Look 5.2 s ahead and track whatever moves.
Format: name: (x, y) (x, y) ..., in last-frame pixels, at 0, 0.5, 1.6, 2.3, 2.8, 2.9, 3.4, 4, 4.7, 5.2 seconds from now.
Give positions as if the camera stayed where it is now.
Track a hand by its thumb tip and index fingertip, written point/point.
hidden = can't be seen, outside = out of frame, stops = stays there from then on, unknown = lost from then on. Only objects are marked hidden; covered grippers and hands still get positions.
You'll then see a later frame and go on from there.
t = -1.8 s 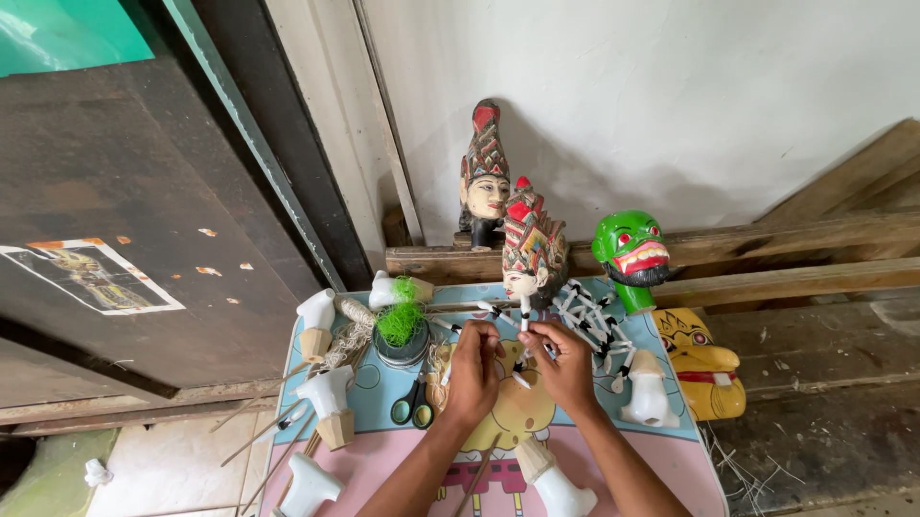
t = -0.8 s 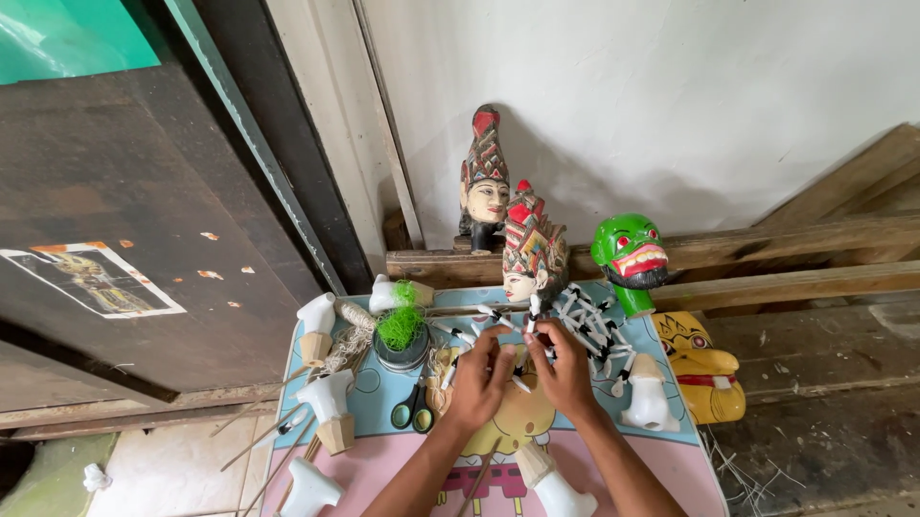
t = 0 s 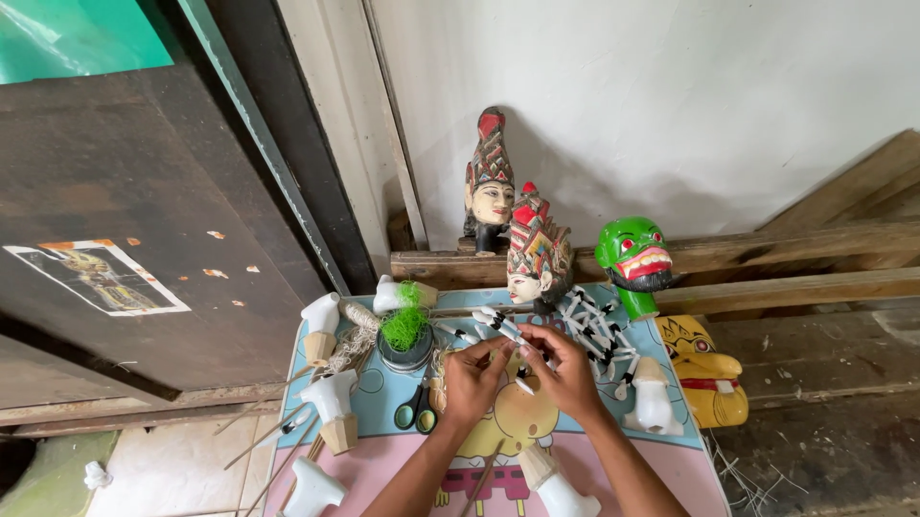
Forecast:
white jointed puppet arm with black bands: (517, 337) (515, 336) (521, 337) (526, 345) (523, 345) (523, 345) (525, 357) (525, 366) stops
right hand: (524, 348)/(519, 328) (527, 344)/(520, 331) (523, 347)/(516, 347) (524, 345)/(523, 362) (523, 345)/(523, 365) (522, 346)/(521, 364) (523, 350)/(516, 338) (523, 350)/(516, 349) stops

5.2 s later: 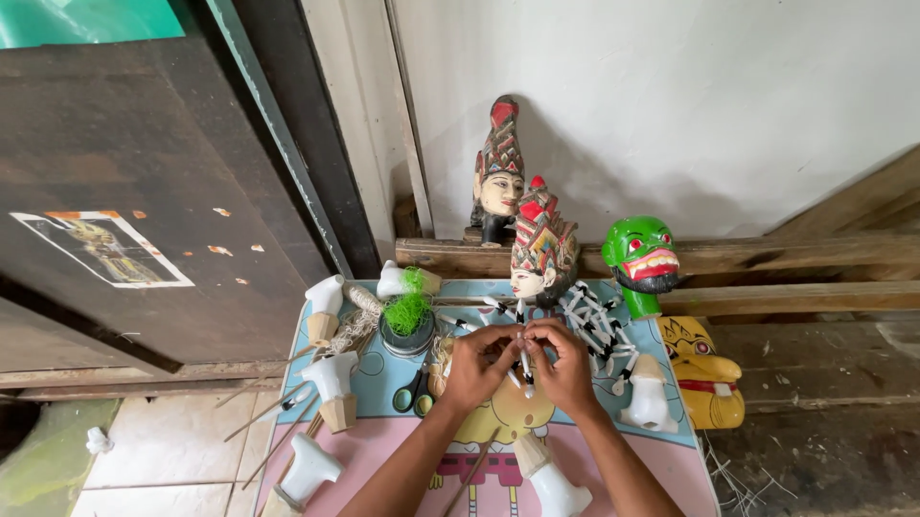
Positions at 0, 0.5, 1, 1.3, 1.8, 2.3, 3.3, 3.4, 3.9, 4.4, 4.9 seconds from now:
white jointed puppet arm with black bands: (525, 355) (528, 354) (516, 339) (515, 334) (514, 331) (515, 365) (517, 343) (517, 343) (512, 326) stops
left hand: (522, 342)/(525, 331) (517, 340)/(519, 339) (515, 340)/(519, 343) (513, 338)/(517, 343) (515, 336)/(518, 340) (513, 334)/(517, 337) (513, 350)/(510, 344) (513, 351)/(513, 346) (507, 334)/(509, 358) (514, 332)/(515, 356) (518, 331)/(523, 341)

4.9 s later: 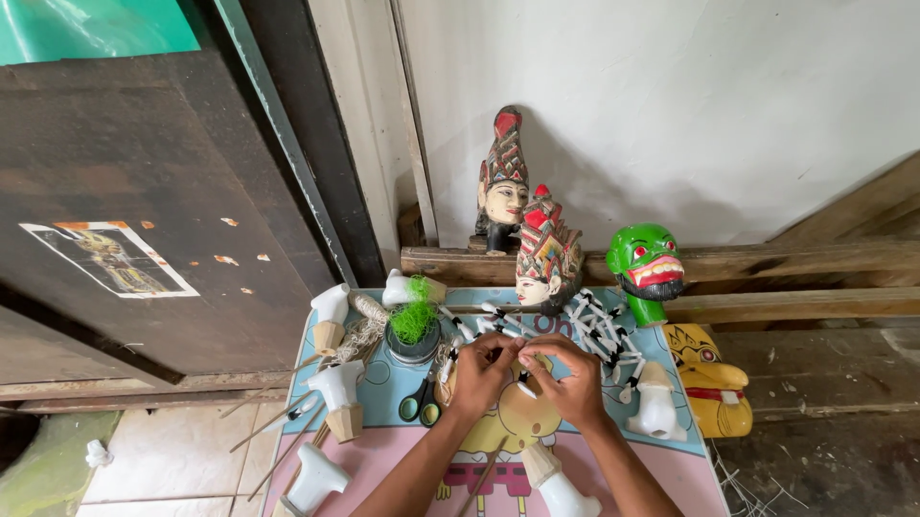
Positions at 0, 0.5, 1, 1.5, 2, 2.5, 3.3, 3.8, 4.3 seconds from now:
white jointed puppet arm with black bands: (517, 335) (520, 331) (519, 330) (518, 336) (528, 340) (528, 341) (539, 380) stops
left hand: (524, 338)/(529, 348) (523, 346)/(522, 353) (516, 342)/(515, 346) (522, 348)/(521, 350) (529, 350)/(525, 349) (526, 349)/(523, 347) (522, 356)/(520, 349) stops
right hand: (523, 356)/(521, 353) (529, 348)/(539, 325) (538, 344)/(557, 334) (537, 345)/(550, 340) (540, 344)/(542, 337) (536, 342)/(541, 336) (531, 341)/(530, 335) (547, 335)/(545, 333) (540, 345)/(538, 339)

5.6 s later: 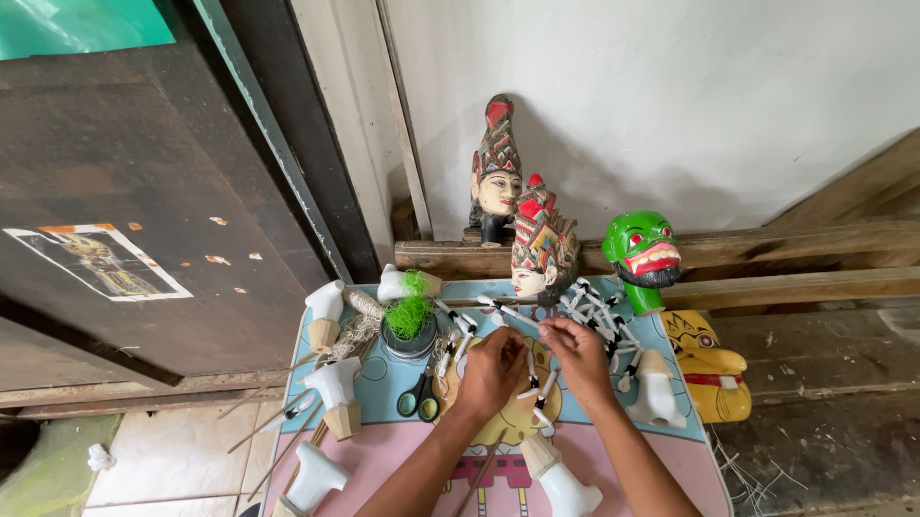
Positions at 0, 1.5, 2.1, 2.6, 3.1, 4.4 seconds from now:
right hand: (541, 331)/(539, 324) (530, 341)/(525, 337) stops

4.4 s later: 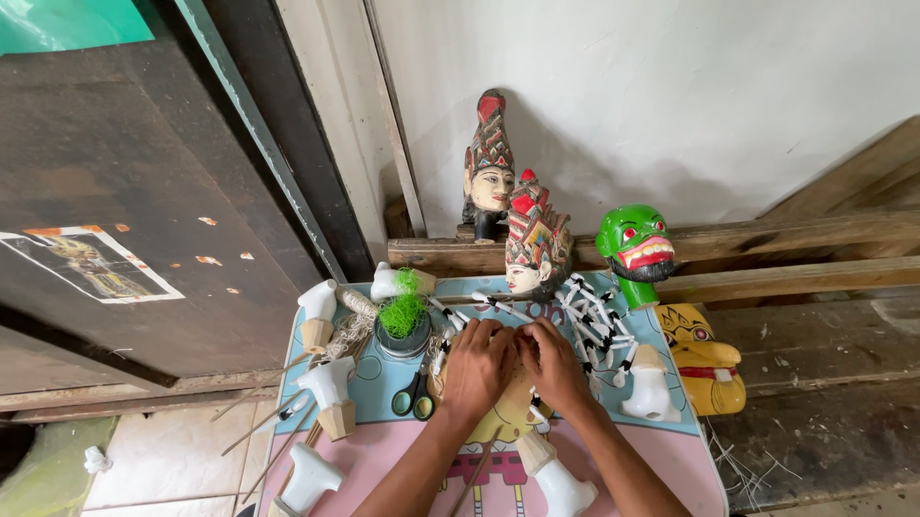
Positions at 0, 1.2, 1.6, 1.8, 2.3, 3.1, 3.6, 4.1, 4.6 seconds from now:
left hand: (509, 341)/(511, 335) (510, 340)/(513, 341) (509, 345)/(513, 339) (513, 341)/(513, 337) (517, 342)/(516, 339) (500, 329)/(505, 328) (481, 321)/(490, 323) (495, 327)/(500, 330) (488, 322)/(496, 323)

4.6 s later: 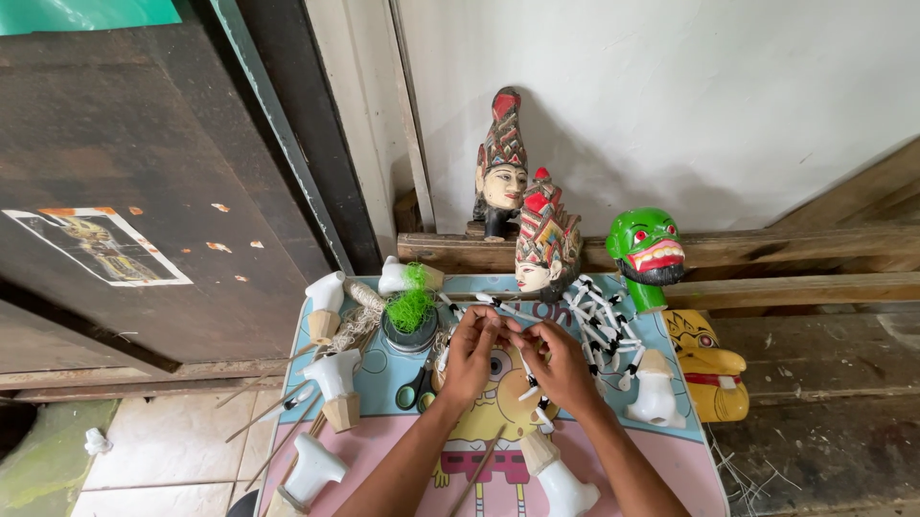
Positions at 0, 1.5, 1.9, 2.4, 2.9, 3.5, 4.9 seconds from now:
left hand: (496, 319)/(503, 321) (475, 311)/(480, 312) (474, 312)/(478, 312) (480, 310)/(484, 309) (470, 307)/(474, 307) (504, 332)/(506, 323) (511, 328)/(516, 328)
right hand: (524, 341)/(522, 343) (516, 346)/(515, 341) (512, 356)/(508, 344) (510, 348)/(508, 342) (520, 344)/(517, 338) (529, 338)/(524, 336) (530, 342)/(529, 335)

